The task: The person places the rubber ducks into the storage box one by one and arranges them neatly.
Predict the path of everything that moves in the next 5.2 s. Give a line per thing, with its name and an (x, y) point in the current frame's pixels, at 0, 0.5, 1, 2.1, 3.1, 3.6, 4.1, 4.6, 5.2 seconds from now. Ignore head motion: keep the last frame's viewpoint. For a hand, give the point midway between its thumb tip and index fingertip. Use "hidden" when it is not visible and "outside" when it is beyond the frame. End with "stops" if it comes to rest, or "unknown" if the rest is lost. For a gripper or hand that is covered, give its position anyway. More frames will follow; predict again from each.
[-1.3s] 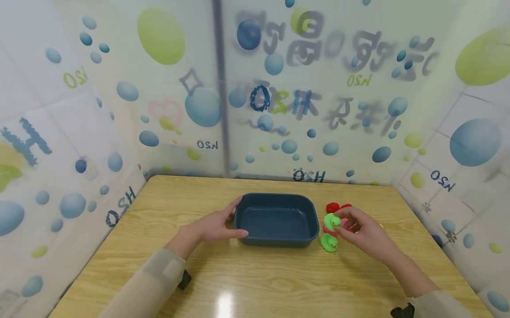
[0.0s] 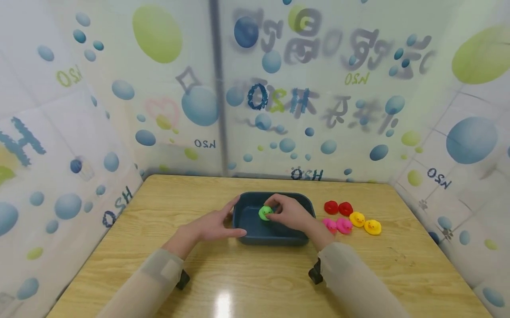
green rubber duck: (265, 213) (253, 214) (249, 213) stops
right hand: (261, 212) (248, 214) (245, 213) (245, 211) (293, 216) (334, 220) (344, 226) (344, 231) (346, 234)

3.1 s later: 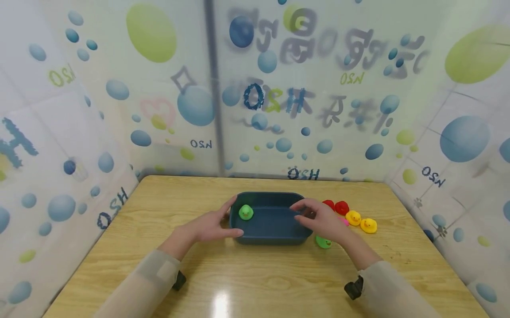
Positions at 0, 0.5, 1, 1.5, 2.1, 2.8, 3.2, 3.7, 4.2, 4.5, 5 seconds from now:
pink rubber duck: (344, 222) (344, 222) (344, 222) (341, 228) (344, 231) (331, 217) (308, 214) (289, 212) (274, 210) (266, 211) (262, 212)
right hand: (290, 215) (330, 219) (341, 225) (341, 230) (342, 233) (329, 221) (307, 217) (286, 214) (270, 211) (262, 210) (259, 212)

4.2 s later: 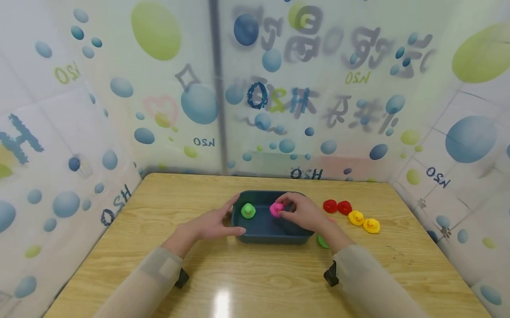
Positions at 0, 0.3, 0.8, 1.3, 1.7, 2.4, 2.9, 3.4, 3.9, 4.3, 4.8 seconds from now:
pink rubber duck: (277, 209) (269, 210) (265, 211) stops
right hand: (273, 210) (265, 209) (261, 211) (260, 212) (259, 211) (274, 210) (311, 216) (336, 231) (323, 244) (322, 246) (323, 250)

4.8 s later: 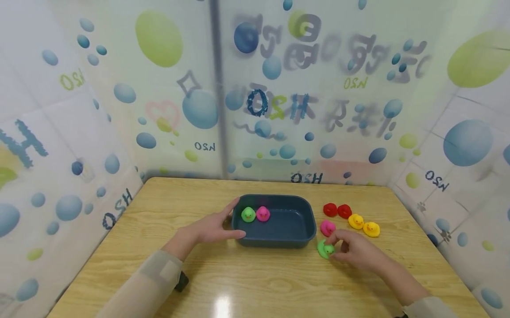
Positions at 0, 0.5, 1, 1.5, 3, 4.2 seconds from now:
green rubber duck: (326, 249) (327, 245) (302, 213) (280, 208) (277, 213) (277, 213)
right hand: (323, 253) (323, 244) (300, 215) (276, 208) (275, 214) (286, 205)

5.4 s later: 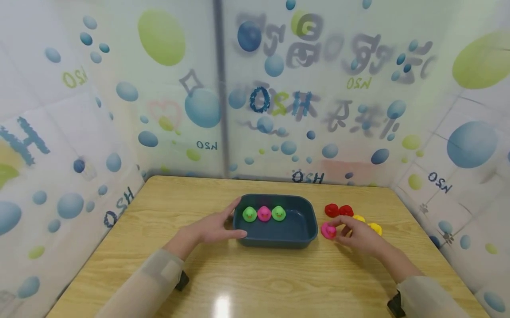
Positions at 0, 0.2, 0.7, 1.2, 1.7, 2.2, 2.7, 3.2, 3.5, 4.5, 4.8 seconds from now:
pink rubber duck: (328, 231) (329, 234) (331, 240) (334, 245) (333, 223) (314, 208) (300, 209) (295, 209) (294, 213) stops
right hand: (326, 235) (327, 237) (330, 244) (332, 248) (332, 226) (313, 209) (296, 208) (291, 208) (290, 211) stops

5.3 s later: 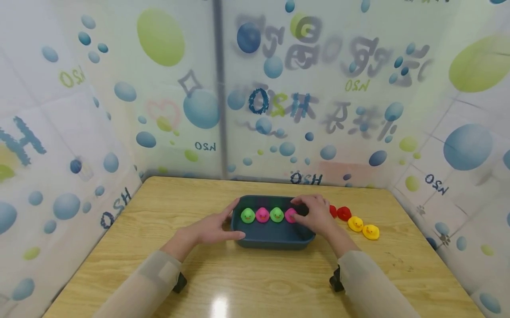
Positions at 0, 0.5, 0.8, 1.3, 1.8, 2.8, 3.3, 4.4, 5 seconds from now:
yellow rubber duck: (371, 231) (371, 231) (371, 231) (371, 231) (370, 232) (368, 238) (363, 241) (313, 224) (284, 226)
right hand: (288, 209) (314, 208) (335, 213) (365, 226) (369, 231) (365, 239) (358, 240) (310, 225) (279, 227)

